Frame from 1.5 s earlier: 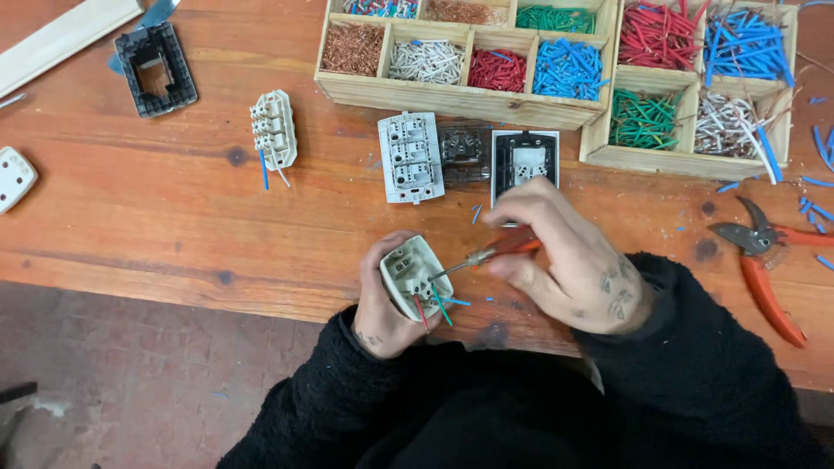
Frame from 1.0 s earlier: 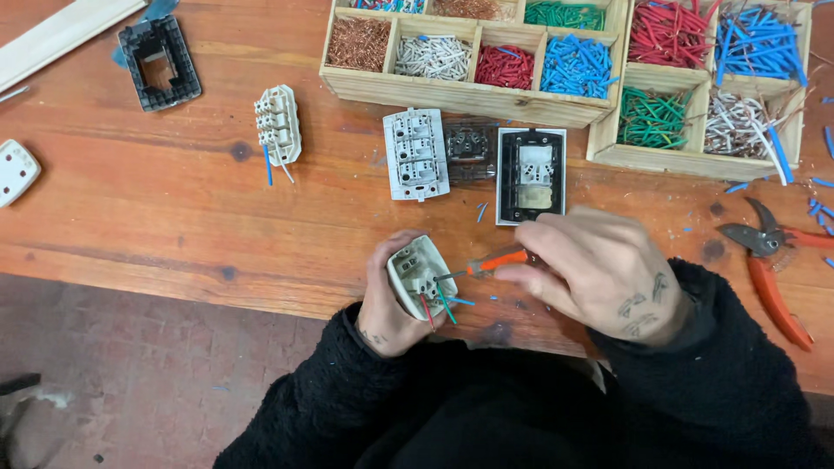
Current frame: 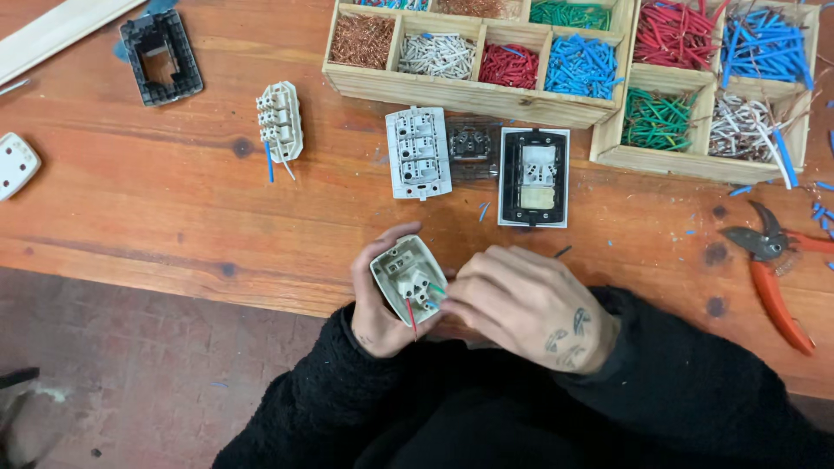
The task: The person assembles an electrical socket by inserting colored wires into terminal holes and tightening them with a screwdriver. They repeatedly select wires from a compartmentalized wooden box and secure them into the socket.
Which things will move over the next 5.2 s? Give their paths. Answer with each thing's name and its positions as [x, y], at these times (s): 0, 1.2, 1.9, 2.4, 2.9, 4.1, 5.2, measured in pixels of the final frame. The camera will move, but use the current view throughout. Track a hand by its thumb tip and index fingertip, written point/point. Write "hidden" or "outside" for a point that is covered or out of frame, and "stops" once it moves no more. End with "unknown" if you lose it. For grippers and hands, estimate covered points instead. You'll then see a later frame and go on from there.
white socket with wires: [409, 280] [423, 290] [431, 291] [426, 287] [426, 287] [426, 284] [428, 271]
orange-handled screwdriver: [563, 251] [510, 280] [504, 273] [493, 262] [509, 254] [506, 278] [493, 254]
left hand: [450, 310]/[394, 244] [455, 340]/[411, 250] [462, 330]/[417, 249] [460, 321]/[412, 246] [459, 321]/[411, 245] [460, 314]/[410, 244] [462, 310]/[413, 231]
right hand: [441, 309]/[453, 295] [490, 303]/[476, 277] [541, 261]/[550, 247] [538, 254]/[507, 212] [530, 250]/[518, 197] [517, 303]/[543, 256] [546, 266]/[525, 239]

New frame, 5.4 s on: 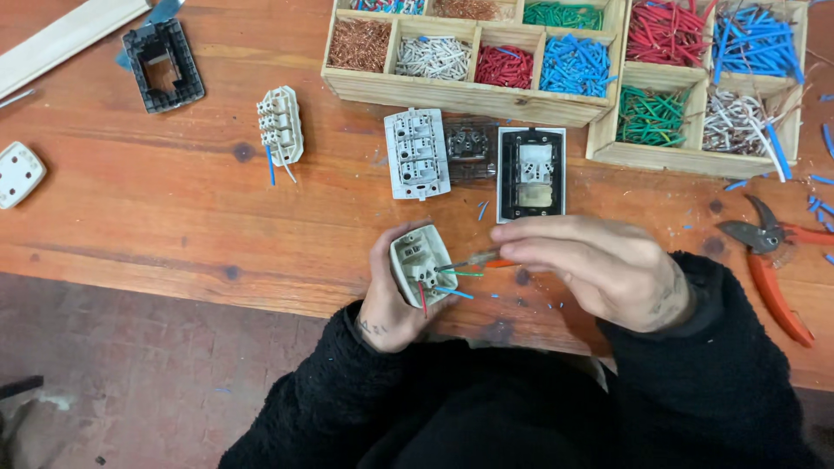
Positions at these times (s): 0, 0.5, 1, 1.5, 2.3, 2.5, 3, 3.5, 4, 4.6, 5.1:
white socket with wires: [422, 266] [413, 263] [421, 268] [418, 270] [420, 274] [419, 281] [410, 277] [411, 266] [433, 280] [433, 278] [430, 269]
orange-handled screwdriver: [485, 259] [479, 255] [489, 271] [470, 274] [485, 294] [668, 280] [634, 281] [650, 258] stops
short red wire: hidden hidden hidden hidden hidden hidden hidden hidden hidden outside [601, 201]
left hand: [456, 299]/[410, 229] [447, 302]/[398, 229] [456, 302]/[406, 235] [452, 305]/[401, 235] [457, 302]/[404, 238] [452, 320]/[404, 244] [442, 324]/[398, 234] [438, 302]/[395, 223] [455, 320]/[420, 235] stops
right hand: [538, 258]/[505, 247] [524, 289]/[499, 250] [489, 289]/[499, 258] [508, 297]/[505, 276] [465, 312]/[496, 283] [757, 326]/[740, 273] [641, 306]/[655, 303] [722, 233]/[733, 232] [665, 27]/outside [695, 8]/outside [611, 195]/[596, 183]

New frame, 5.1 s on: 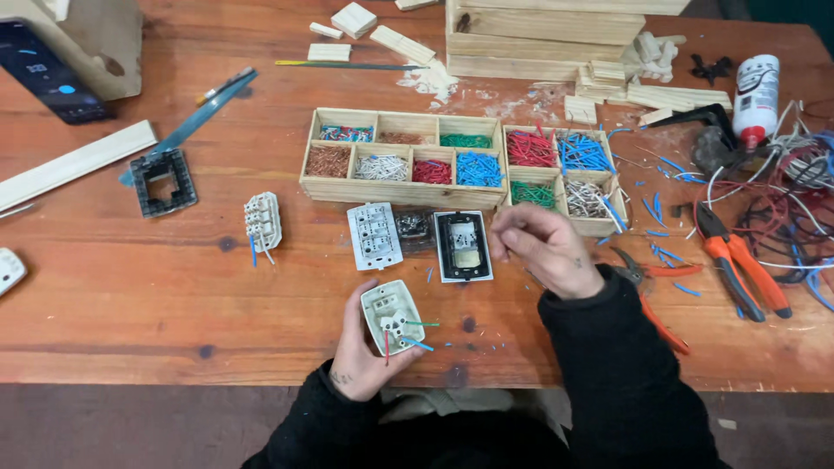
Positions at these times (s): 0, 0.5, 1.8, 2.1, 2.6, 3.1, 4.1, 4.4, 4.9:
white socket with wires: [392, 318] [406, 317] [413, 316] [413, 318] [417, 323] stops
short red wire: [502, 241] [444, 289] [408, 294] [407, 298] [562, 129] hidden hidden hidden hidden
left hand: [420, 354]/[378, 285] [437, 347]/[385, 279] [442, 345]/[397, 284] [442, 346]/[396, 283] [440, 356]/[399, 290] stops
right hand: [506, 236]/[496, 230] [458, 276]/[446, 280] [421, 293]/[412, 294] [420, 296]/[411, 298] [565, 140]/[559, 133] [547, 136]/[544, 132] [540, 167]/[534, 161] [536, 175]/[535, 172] [545, 167]/[548, 162]

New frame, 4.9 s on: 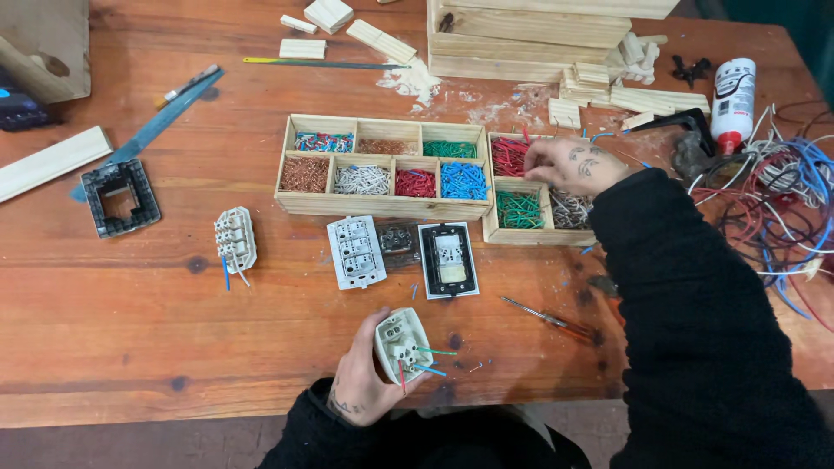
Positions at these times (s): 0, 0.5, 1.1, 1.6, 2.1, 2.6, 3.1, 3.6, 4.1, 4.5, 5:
short red wire: [525, 172] [512, 162] [502, 242] [431, 300] [384, 341] [388, 338] [391, 345] [386, 345] [394, 335] [388, 335] [386, 332]
left hand: [428, 379]/[382, 312] [427, 377]/[383, 310] [427, 378]/[383, 309] [427, 360]/[370, 299] [425, 357]/[381, 312] [422, 356]/[381, 312] [426, 363]/[392, 312] [426, 364]/[387, 315] [428, 358]/[387, 311] [426, 356]/[386, 308] [415, 372]/[390, 305]
right hand: [528, 175]/[531, 170] [522, 170]/[512, 170] [509, 242]/[501, 235] [419, 312]/[415, 303] [388, 343]/[385, 338] [390, 337]/[390, 333] [388, 348]/[390, 340] [384, 350]/[389, 343] [401, 338]/[392, 327] stops

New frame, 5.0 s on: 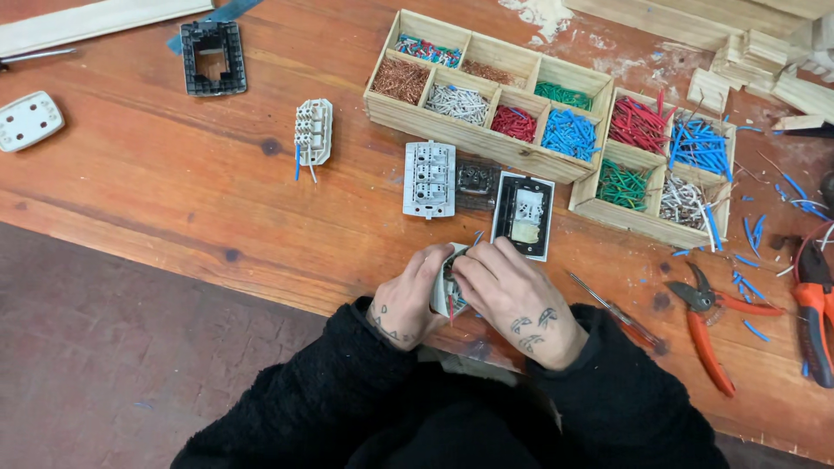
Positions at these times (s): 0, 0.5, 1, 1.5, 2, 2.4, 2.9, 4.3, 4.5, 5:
white socket with wires: [448, 280] [445, 286] [447, 285] [429, 291] stops
short red wire: [446, 268] [443, 265] [440, 263] [420, 271] stops
short green wire: hidden hidden hidden hidden hidden hidden hidden [649, 170] [661, 169] [639, 201]
left hand: [455, 318]/[454, 244] [478, 310]/[454, 244] [465, 330]/[442, 244] [448, 343]/[427, 254] [447, 346]/[428, 255] [452, 343]/[430, 253] stops
right hand: [455, 274]/[457, 270] [454, 270]/[455, 270] [677, 215]/[667, 212] [687, 170]/[685, 164] [639, 188]/[639, 179] [624, 186]/[633, 173] [642, 185]/[635, 161] [661, 169]/[651, 156] [671, 158]/[656, 158] [638, 206]/[626, 196]

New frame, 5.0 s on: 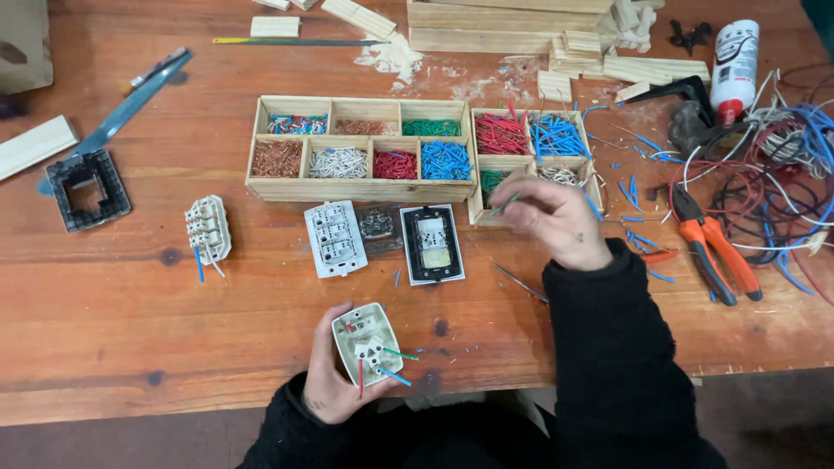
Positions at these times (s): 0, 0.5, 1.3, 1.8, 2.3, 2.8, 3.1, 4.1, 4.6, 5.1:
white socket with wires: [366, 344] [380, 344] stops
short red wire: [349, 328] [367, 332] [377, 331] [376, 328] [378, 326] [373, 334] stops
short green wire: [506, 205] [437, 277] [387, 320] [376, 323] [373, 332] [487, 235] [523, 177] hidden hidden hidden
short green wire: hidden hidden hidden hidden hidden hidden hidden hidden [519, 171] [497, 176]
left hand: [397, 385]/[348, 307] [409, 379]/[358, 308] [413, 370]/[368, 303] [411, 368]/[366, 303] [410, 367]/[368, 303] [409, 376]/[362, 310] stops
right hand: [505, 209]/[495, 204] [442, 280]/[434, 273] [379, 328]/[376, 323] [379, 325]/[377, 324] [375, 334]/[374, 333] [473, 238]/[474, 236] [536, 181]/[527, 174] [535, 165]/[536, 167] [528, 182]/[498, 158] [503, 184]/[505, 174]

